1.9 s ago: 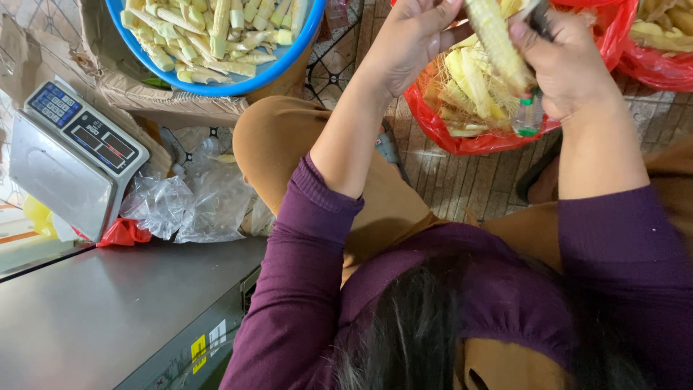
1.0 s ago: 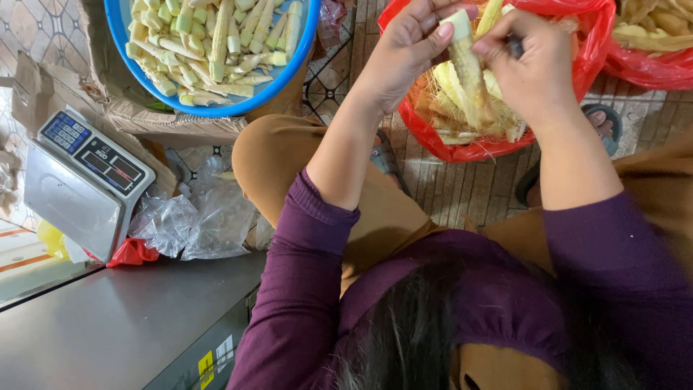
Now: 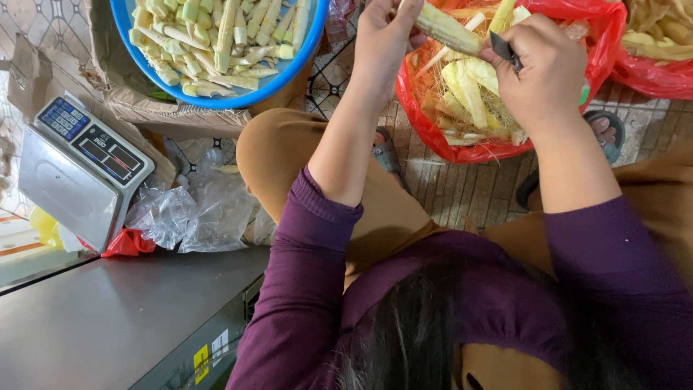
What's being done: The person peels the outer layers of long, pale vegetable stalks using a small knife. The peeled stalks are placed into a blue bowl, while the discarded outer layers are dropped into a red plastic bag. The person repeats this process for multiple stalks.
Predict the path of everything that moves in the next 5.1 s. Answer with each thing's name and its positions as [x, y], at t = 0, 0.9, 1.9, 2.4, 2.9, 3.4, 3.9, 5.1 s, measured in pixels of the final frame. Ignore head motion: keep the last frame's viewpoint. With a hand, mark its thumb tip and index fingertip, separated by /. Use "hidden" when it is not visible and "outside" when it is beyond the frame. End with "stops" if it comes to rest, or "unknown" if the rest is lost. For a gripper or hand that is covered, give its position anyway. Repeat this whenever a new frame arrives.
small knife with clear and green handle: [513, 58] [532, 79] [517, 67] [549, 43] [524, 59] [528, 52] [547, 68] [510, 55]
thick pale peeled stalk: [446, 29] [474, 27] [456, 43] [471, 41] [475, 44] [469, 39] [473, 11] hidden
left hand: outside/[424, 6] outside outside [440, 1]/outside [456, 10]/outside [440, 2]/outside outside unknown
right hand: [479, 44]/[492, 48] [548, 10]/[495, 22] [487, 68]/[487, 66] [509, 51]/[502, 28] [482, 64]/[487, 41] [485, 56]/[494, 58] [508, 44]/[519, 6] [496, 61]/[501, 34]

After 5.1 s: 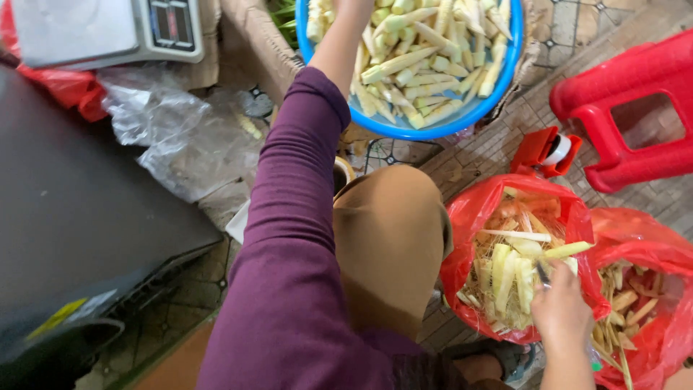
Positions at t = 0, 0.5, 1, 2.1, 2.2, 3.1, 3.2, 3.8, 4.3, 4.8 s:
small knife with clear and green handle: [550, 288] [586, 318] hidden [635, 313] [643, 321] [637, 357] [625, 358] hidden hidden [585, 345]
slender green-husked stalk: hidden hidden hidden hidden hidden [609, 284] [594, 302] [595, 296] [592, 299] [585, 309]
right hand: [540, 283]/[553, 269] [555, 299]/[550, 282] [670, 351]/[684, 353] [614, 271]/[620, 271] [614, 271]/[631, 271] [616, 296]/[624, 307] [625, 295]/[630, 305] [617, 324]/[637, 297] [619, 315]/[633, 298] [607, 311]/[600, 298]

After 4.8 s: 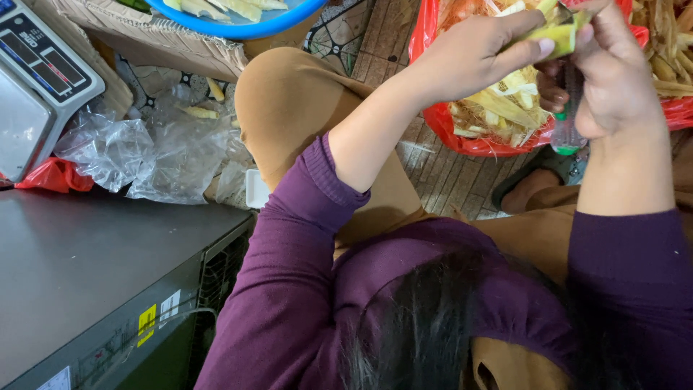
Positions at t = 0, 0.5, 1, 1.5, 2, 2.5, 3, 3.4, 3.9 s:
small knife with clear and green handle: [570, 87] [556, 61] [553, 66] [545, 77] [560, 67] [607, 52] hidden hidden hidden
slender green-husked stalk: [536, 43] [502, 51] [523, 46] [527, 56] [526, 53] [497, 38] [508, 24] [534, 10] [532, 12]
broad yellow-green husk piece: hidden hidden hidden hidden hidden [553, 48] [496, 104] stops
left hand: [551, 47]/[535, 53] [522, 2]/[530, 6] [531, 16]/[533, 17] [539, 22]/[530, 21] [537, 19]/[531, 23] [514, 18]/outside [517, 4]/outside [533, 13]/[507, 41] [538, 16]/[512, 39]
right hand: [572, 25]/[568, 16] [526, 37]/[558, 11] [519, 37]/[546, 23] [547, 43]/[559, 24] [534, 36]/[545, 21] [592, 26]/[614, 35] [560, 39]/outside [564, 26]/outside [556, 23]/outside

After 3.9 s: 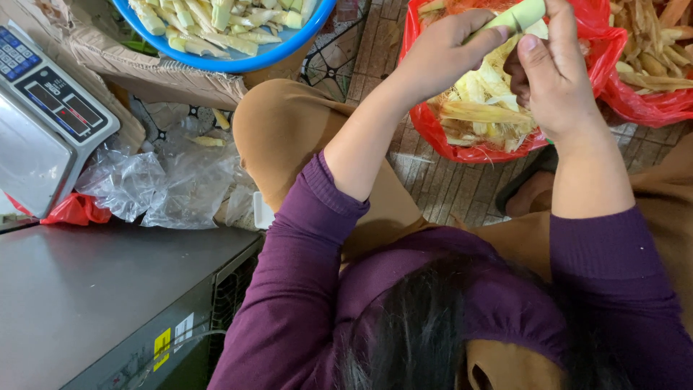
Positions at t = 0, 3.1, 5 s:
slender green-husked stalk: [500, 28] hidden [512, 39]
left hand: [506, 31]/[486, 53] [483, 9]/[488, 21] outside
right hand: [524, 36]/outside [549, 26]/outside [511, 35]/[526, 45]

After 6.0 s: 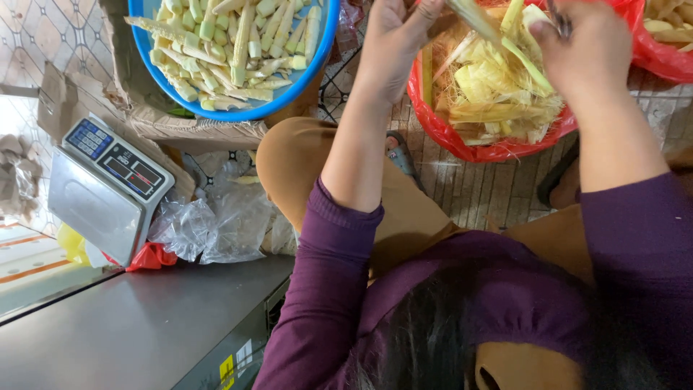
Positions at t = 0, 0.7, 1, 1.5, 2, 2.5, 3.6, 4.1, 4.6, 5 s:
small knife with clear and green handle: [559, 22] [550, 52] [547, 63] [543, 79] [542, 63] [540, 40] [538, 61] outside outside outside
slender green-husked stalk: [482, 34] [487, 40] [480, 32] [500, 24] [479, 15] [484, 14] hidden hidden hidden hidden
red plastic bag of unpeeled stalks: [664, 30] [664, 30] [664, 30] [664, 30] [664, 30] [664, 30] [664, 30] [664, 30] outside outside
right hand: [527, 27]/[542, 9] outside [540, 11]/[543, 11] [517, 32]/[525, 52] [542, 45]/[541, 11] [503, 41]/[506, 63] [512, 69]/[513, 50] [642, 11]/[657, 2] outside outside

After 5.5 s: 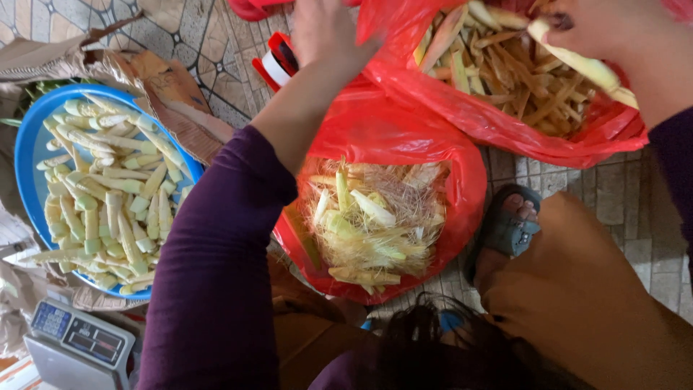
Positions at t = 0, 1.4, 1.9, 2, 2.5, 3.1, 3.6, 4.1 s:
small knife with clear and green handle: hidden hidden outside [308, 382] [298, 371] [305, 337] [346, 333] [314, 306]
yellow-green husked stalk: [583, 63] [258, 344] [256, 362] [258, 358] [256, 341] [266, 320] [252, 322] [260, 309]
red plastic bag of unpeeled stalks: [509, 65] [462, 221] stops
left hand: [386, 34]/[347, 26] [265, 389]/[293, 326] outside/[271, 325] outside/[269, 327] [263, 362]/[255, 323] [268, 340]/[273, 306] [229, 342]/[255, 282] [231, 315]/[246, 283]

